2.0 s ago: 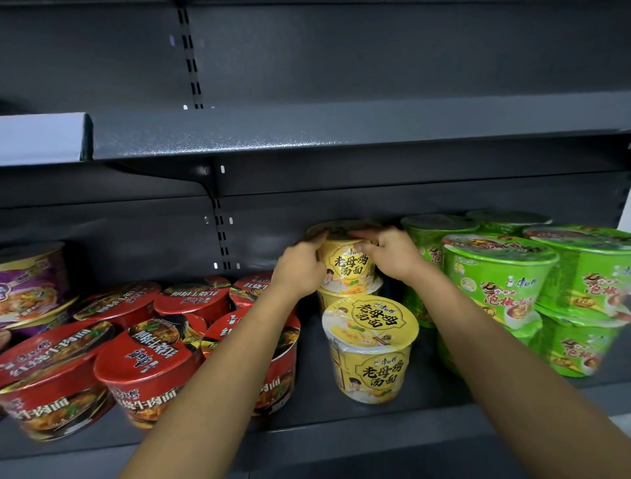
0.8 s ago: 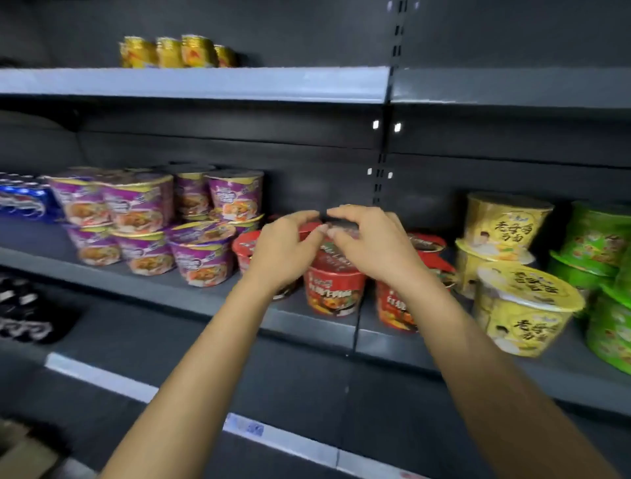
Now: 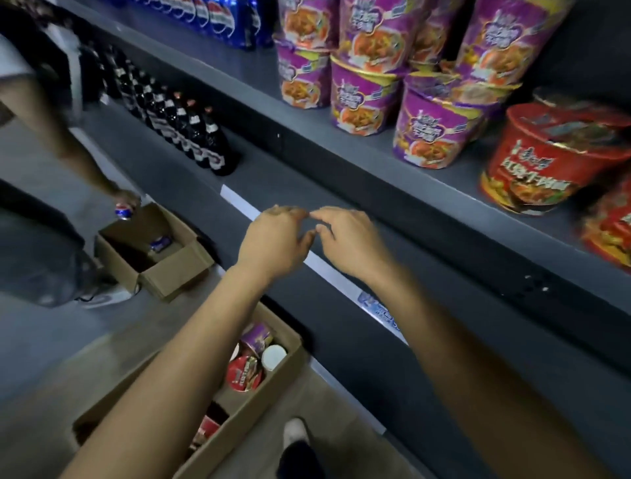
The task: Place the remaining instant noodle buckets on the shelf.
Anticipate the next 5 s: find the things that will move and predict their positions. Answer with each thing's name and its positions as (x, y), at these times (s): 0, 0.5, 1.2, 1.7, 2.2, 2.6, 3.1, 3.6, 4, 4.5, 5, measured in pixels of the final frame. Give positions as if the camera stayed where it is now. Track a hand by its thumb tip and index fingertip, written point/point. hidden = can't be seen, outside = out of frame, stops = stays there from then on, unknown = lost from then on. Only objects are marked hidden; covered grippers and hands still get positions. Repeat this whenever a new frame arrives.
red instant noodle bucket: hidden hidden (190, 367) (190, 367) (194, 374) (201, 373) (199, 360) (188, 319) (203, 289) (269, 272) (334, 230)
left hand: (310, 228)/(308, 212) (236, 266)/(233, 253) (198, 371)/(197, 354) (196, 397)/(192, 380) (203, 398)/(196, 377) (201, 378)/(197, 368) (196, 357)/(196, 357) (190, 313)/(192, 309) (204, 270)/(210, 271) (266, 248)/(272, 249) (334, 191)/(343, 193)
right hand: (321, 224)/(311, 213) (240, 262)/(236, 254) (197, 372)/(195, 370) (207, 389)/(203, 378) (209, 385)/(198, 372) (208, 372)/(202, 370) (207, 352)/(205, 353) (204, 308)/(202, 307) (233, 271)/(229, 271) (299, 251)/(293, 250) (360, 196)/(350, 192)

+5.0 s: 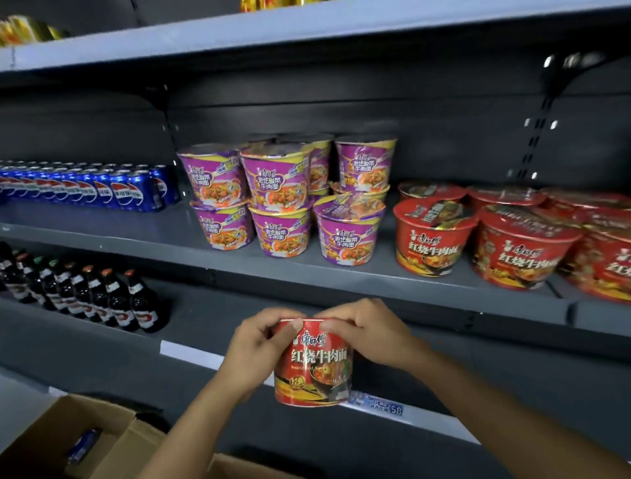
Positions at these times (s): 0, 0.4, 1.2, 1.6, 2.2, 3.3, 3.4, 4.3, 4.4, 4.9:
red instant noodle bucket: (314, 361) (357, 297) (452, 172) (445, 162) (435, 165) stops
left hand: (297, 323)/(305, 321) (345, 248)/(349, 246) (441, 128)/(448, 120) (433, 133)/(446, 123) (424, 144)/(430, 136) (425, 142)/(432, 130) (426, 143)/(432, 131) (425, 147)/(430, 138) (425, 148)/(427, 141) (425, 149)/(427, 142)
right hand: (322, 321)/(310, 318) (366, 252)/(352, 245) (471, 132)/(459, 123) (458, 135)/(454, 126) (444, 146)/(444, 145) (446, 149)/(443, 139) stops

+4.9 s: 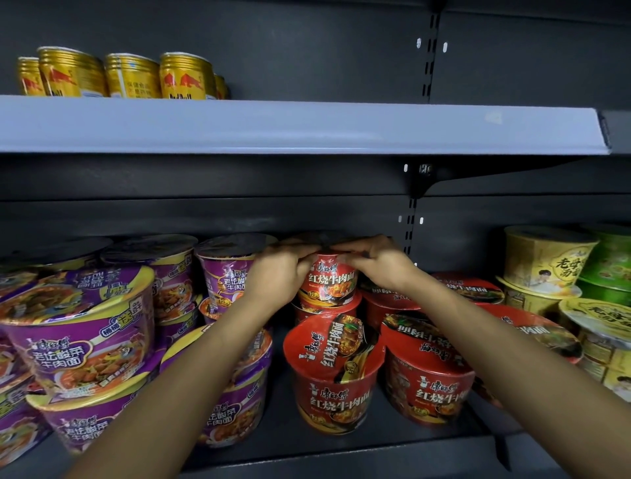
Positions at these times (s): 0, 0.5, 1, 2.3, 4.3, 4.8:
left hand: (312, 256)/(313, 244) (307, 257)/(313, 239) (313, 269)/(305, 239) outside outside outside
right hand: (339, 257)/(331, 243) (342, 256)/(331, 243) (330, 264)/(321, 241) outside outside outside

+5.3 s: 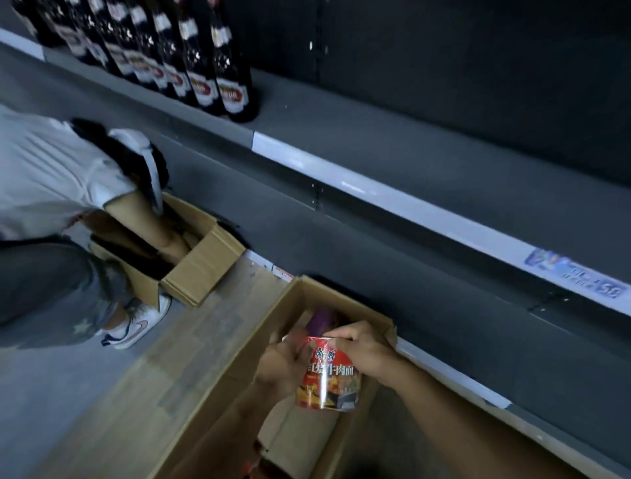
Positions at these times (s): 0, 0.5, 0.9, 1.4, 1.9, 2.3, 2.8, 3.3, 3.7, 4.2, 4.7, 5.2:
red instant noodle bucket: (327, 373) (419, 264) outside hidden hidden hidden hidden hidden hidden hidden hidden hidden
left hand: (318, 339)/(311, 336) (394, 217)/(385, 220) (597, 39)/(585, 68) unknown
right hand: (330, 339)/(321, 336) (419, 214)/(402, 213) outside unknown

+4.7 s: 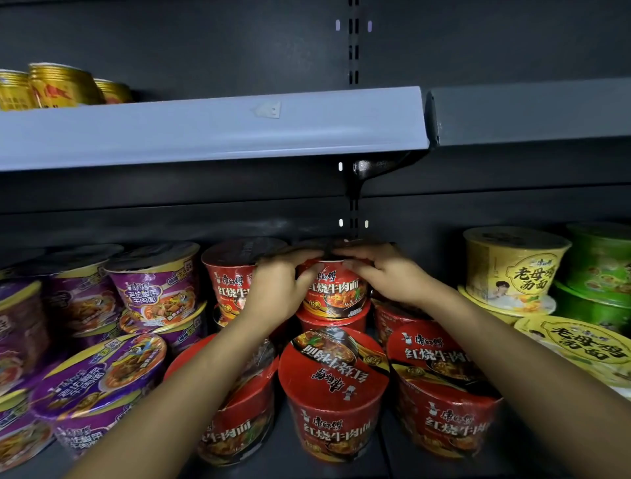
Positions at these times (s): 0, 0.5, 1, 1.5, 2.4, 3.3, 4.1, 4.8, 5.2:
red instant noodle bucket: (334, 285) (334, 285) (334, 284) (332, 284) (331, 281) (334, 272) stops
left hand: (318, 261)/(320, 244) (322, 258)/(322, 246) (322, 259)/(322, 245) (321, 261)/(321, 247) (294, 273)/(308, 248) (130, 406)/(151, 378) outside outside outside
right hand: (346, 260)/(330, 246) (346, 261)/(332, 249) (346, 261)/(331, 250) (345, 262)/(329, 252) (339, 264)/(326, 247) (132, 408)/(120, 370) outside outside outside

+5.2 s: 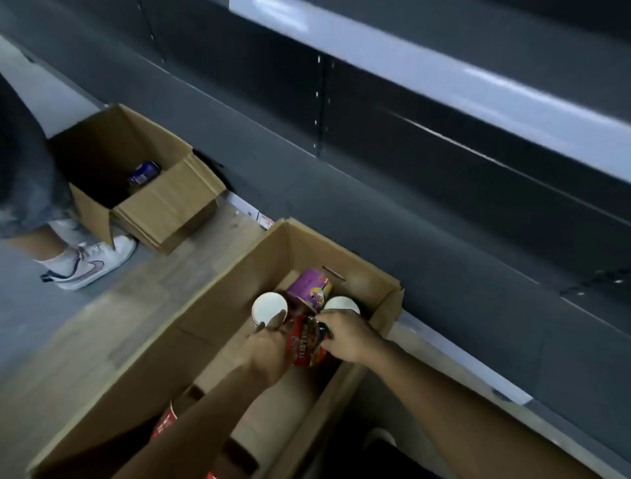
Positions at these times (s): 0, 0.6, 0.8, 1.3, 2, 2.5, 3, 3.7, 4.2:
red instant noodle bucket: (307, 341) (304, 342) (303, 340) (304, 367) (313, 356) (331, 321) hidden hidden hidden
left hand: (294, 346)/(297, 312) (300, 360)/(301, 330) (301, 366)/(303, 334) (310, 350)/(307, 343) (314, 306)/(302, 320) (320, 220)/(328, 221) unknown
right hand: (319, 340)/(312, 314) (313, 348)/(309, 334) (311, 354)/(302, 328) (308, 351)/(307, 342) (297, 340)/(310, 328) (316, 242)/(313, 243) unknown

